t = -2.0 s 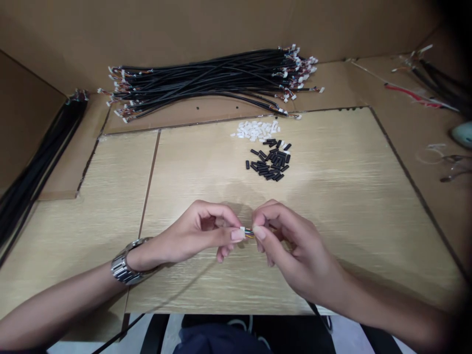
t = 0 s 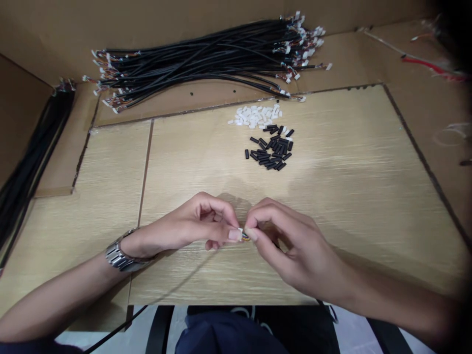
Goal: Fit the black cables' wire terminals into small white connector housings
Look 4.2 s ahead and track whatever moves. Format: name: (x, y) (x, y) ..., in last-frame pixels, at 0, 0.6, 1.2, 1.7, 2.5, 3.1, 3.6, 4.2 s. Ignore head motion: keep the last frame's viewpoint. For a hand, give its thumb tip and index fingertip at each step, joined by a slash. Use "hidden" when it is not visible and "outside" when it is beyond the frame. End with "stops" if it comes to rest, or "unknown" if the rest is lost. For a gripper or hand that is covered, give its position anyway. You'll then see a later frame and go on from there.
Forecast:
black cable with wire terminals: (324, 307) (298, 286) (303, 294) (299, 293) (288, 285) (289, 294) (301, 301) (297, 299)
small white connector housing: (240, 234) (236, 217) (237, 225) (239, 222) (233, 233) (227, 243) (236, 225) (235, 222)
left hand: (245, 237)/(236, 240) (243, 220)/(230, 224) (240, 227)/(232, 231) (233, 225)/(243, 216) (232, 225)/(240, 227) (220, 236)/(231, 238) (238, 232)/(232, 251) (238, 224)/(224, 244)
right hand: (252, 233)/(249, 237) (257, 221)/(255, 226) (261, 232)/(250, 239) (255, 230)/(249, 233) (241, 226)/(243, 234) (238, 235)/(242, 238) (253, 230)/(249, 234) (255, 233)/(248, 240)

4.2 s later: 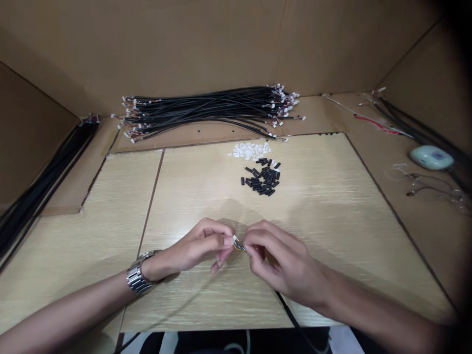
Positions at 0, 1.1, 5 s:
left hand: (237, 241)/(225, 260) (241, 245)/(223, 267) outside

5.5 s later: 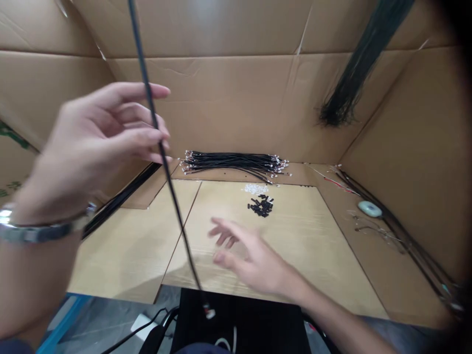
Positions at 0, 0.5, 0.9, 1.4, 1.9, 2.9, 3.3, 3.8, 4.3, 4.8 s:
black cable with wire terminals: (162, 152) (217, 223) (215, 223) (210, 225) (217, 221) (210, 224) (207, 225) (210, 224) stops
short black sleeve tube: hidden hidden hidden (262, 208) (261, 172) (261, 185) (257, 189) (252, 189) stops
left hand: (184, 147)/(180, 104) (249, 163)/(262, 169) (247, 169)/(248, 179) (244, 169)/(247, 180) (248, 176)/(248, 190) (252, 190)/(251, 201) (249, 188)/(249, 199) stops
right hand: (221, 253)/(216, 226) (196, 291)/(195, 298) (274, 219)/(268, 215) (264, 212)/(263, 216) (256, 182)/(251, 172) (264, 193)/(253, 178) (260, 196)/(254, 188) (255, 190)/(253, 188) stops

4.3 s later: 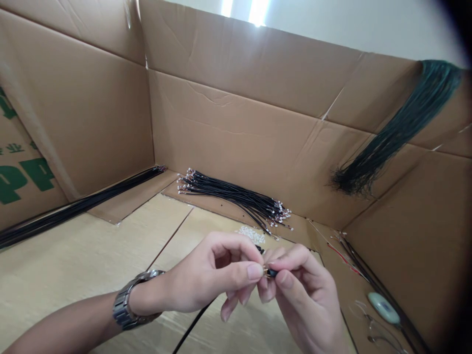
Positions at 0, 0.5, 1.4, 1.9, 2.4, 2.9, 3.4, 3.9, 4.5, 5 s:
black cable with wire terminals: (197, 319) (197, 319) (194, 324) (191, 329) (179, 332) (191, 318) (229, 270) (224, 280) (257, 269) (255, 267)
short black sleeve tube: (272, 273) (274, 277) (269, 292) (268, 298) (268, 305) (263, 279) (269, 269) (268, 262) (264, 267) (269, 269)
left hand: (265, 268)/(262, 282) (265, 267)/(261, 281) (268, 297)/(260, 315) (260, 324)/(252, 328) (264, 317)/(251, 334) (263, 277)/(262, 271) (253, 278)/(259, 281) (258, 273)/(267, 280) (257, 274)/(254, 286) (256, 271)/(252, 283)
right hand: (282, 278)/(277, 275) (283, 281)/(276, 277) (272, 296)/(273, 293) unknown

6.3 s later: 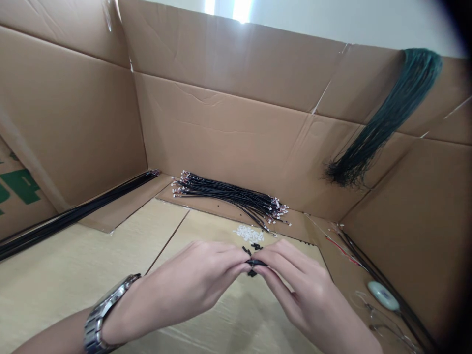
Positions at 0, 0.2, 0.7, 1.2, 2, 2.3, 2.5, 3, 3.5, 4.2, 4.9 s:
black cable with wire terminals: (247, 263) (247, 264) (245, 274) (238, 261) (204, 320) (214, 306) (206, 288) (206, 284) (195, 299) (199, 316) (183, 332)
short black sleeve tube: (257, 263) (257, 263) (252, 273) (253, 258) hidden hidden hidden hidden hidden hidden hidden
short black sleeve tube: hidden hidden hidden hidden hidden hidden hidden hidden (281, 239) (274, 286) (265, 283)
left hand: (246, 267)/(247, 280) (246, 272)/(248, 280) (232, 278)/(234, 289) (251, 270)/(250, 268) (259, 275)/(244, 298) (259, 280)/(253, 291) (250, 232)/(250, 246) (252, 223)/(247, 235) (257, 246)/(253, 266) (262, 281)/(253, 301) (256, 275)/(245, 291)
right hand: (262, 271)/(250, 269) (263, 273)/(253, 271) (256, 278)/(245, 282) (254, 265)/(254, 279) (293, 257)/(308, 295) (276, 243)/(283, 273) (261, 241)/(260, 250) (250, 258)/(252, 257) (283, 252)/(268, 236) (275, 290)/(262, 288) (263, 292)/(263, 292)

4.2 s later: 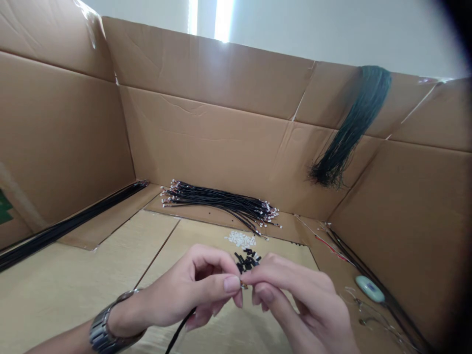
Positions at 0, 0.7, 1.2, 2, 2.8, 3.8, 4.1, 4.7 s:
black cable with wire terminals: (182, 325) (164, 342) (164, 346) outside (218, 282) (224, 261) (231, 262) (214, 267)
short black sleeve tube: (254, 286) (246, 284) (241, 283) (246, 293) (242, 278) (243, 258) (240, 260) (227, 259)
left hand: (243, 282)/(238, 305) (237, 278)/(229, 295) (237, 281)/(231, 300) (241, 294)/(241, 312) (227, 291)/(236, 299) (233, 264)/(235, 275) (232, 265)/(236, 279) (244, 261)/(249, 273)
right hand: (256, 291)/(242, 290) (245, 294)/(243, 293) (253, 292)/(244, 290) (250, 302)/(244, 305) (246, 282)/(237, 287) (250, 260)/(240, 264) (247, 260)/(243, 275) (248, 253)/(259, 282)

